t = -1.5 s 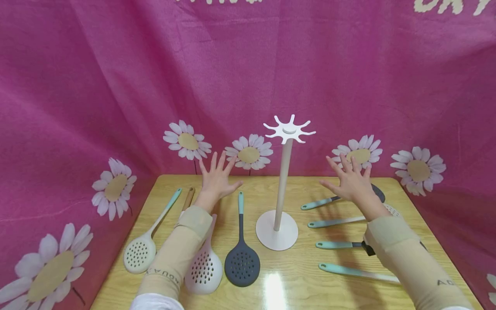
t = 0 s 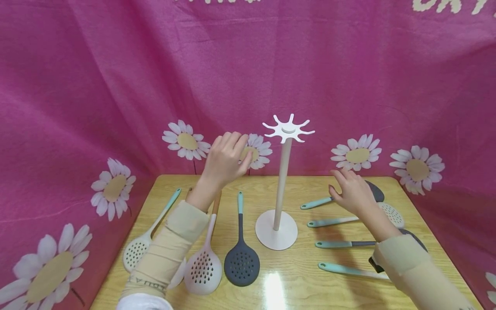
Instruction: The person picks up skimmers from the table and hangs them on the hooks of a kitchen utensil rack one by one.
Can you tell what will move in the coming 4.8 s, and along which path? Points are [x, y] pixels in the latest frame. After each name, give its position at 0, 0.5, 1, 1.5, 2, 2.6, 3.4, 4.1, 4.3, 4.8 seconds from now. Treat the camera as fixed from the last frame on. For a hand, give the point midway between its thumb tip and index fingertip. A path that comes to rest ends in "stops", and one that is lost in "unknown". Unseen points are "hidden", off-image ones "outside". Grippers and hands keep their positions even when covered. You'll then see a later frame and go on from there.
white skimmer with mint handle: [381, 276] [381, 276] [381, 276] [381, 276] [381, 276] [389, 273] [388, 260] [377, 226] [370, 213] [359, 189]
left hand: [252, 144] [263, 136] [268, 136] stops
right hand: [329, 179] [330, 196] [330, 226] [330, 249] [335, 264] [336, 265] [337, 249] [336, 214] [335, 203] [334, 178]

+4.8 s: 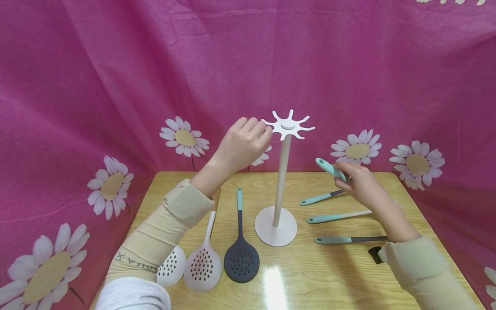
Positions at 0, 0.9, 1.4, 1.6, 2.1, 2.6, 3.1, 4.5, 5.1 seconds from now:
white skimmer with mint handle: [361, 190] [343, 157] [328, 149] [324, 148] [320, 146] [317, 145] [313, 146] [294, 159] [289, 161]
right hand: [333, 175] [323, 137] [312, 128] [310, 126] [305, 126] [304, 125] [299, 127] [294, 139] [292, 140]

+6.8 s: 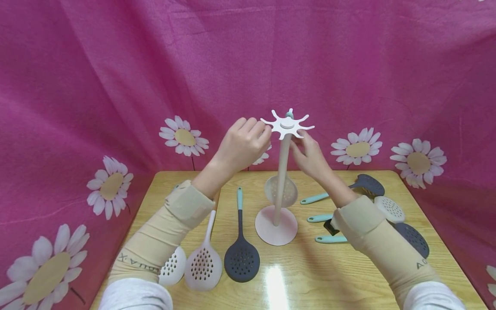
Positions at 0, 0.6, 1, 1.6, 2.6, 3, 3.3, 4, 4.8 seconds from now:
dark gray skimmer with mint handle: [346, 239] [346, 239] [346, 239] [346, 239] [346, 239] [346, 239] [346, 239] [376, 238] [371, 227]
right hand: [291, 138] [300, 142] [305, 157] [317, 175] [326, 218] [331, 229] [337, 235] [338, 236] [340, 218]

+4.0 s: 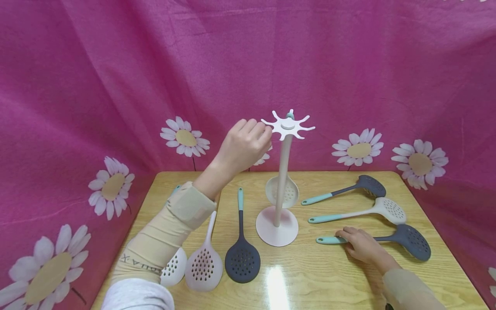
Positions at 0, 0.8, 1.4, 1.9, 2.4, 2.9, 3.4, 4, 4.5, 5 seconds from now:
dark gray skimmer with mint handle: [377, 239] [375, 227] [364, 201] [359, 183] [350, 164] [340, 155] [335, 153] [329, 155] [321, 158] [314, 162]
right hand: [340, 237] [341, 219] [342, 187] [341, 165] [336, 147] [327, 137] [322, 135] [317, 139] [312, 142] [305, 145]

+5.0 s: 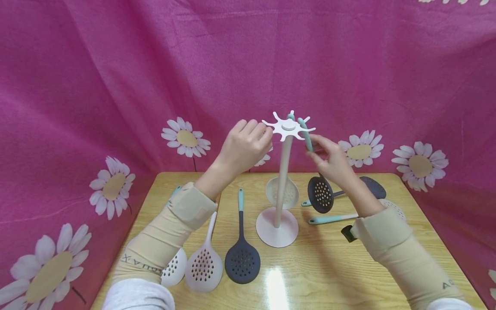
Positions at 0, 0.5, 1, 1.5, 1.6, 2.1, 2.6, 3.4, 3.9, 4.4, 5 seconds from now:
dark gray skimmer with mint handle: [315, 163] [308, 166] [305, 167] [302, 167] stops
right hand: [306, 146] [302, 148] [300, 148] [298, 148] [298, 148] [298, 149] [298, 148] [310, 163] [319, 182] [327, 200] [330, 214]

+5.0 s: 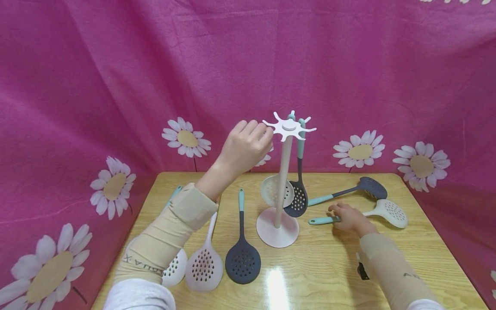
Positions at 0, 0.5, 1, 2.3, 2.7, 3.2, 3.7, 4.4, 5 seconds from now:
white skimmer with mint handle: [362, 214] [362, 214] [360, 213] [365, 209] [367, 205] [367, 192] [360, 178] [349, 172] [343, 172]
right hand: [330, 214] [332, 218] [333, 217] [335, 207] [341, 201] [341, 184] [341, 170] [341, 154] [334, 154]

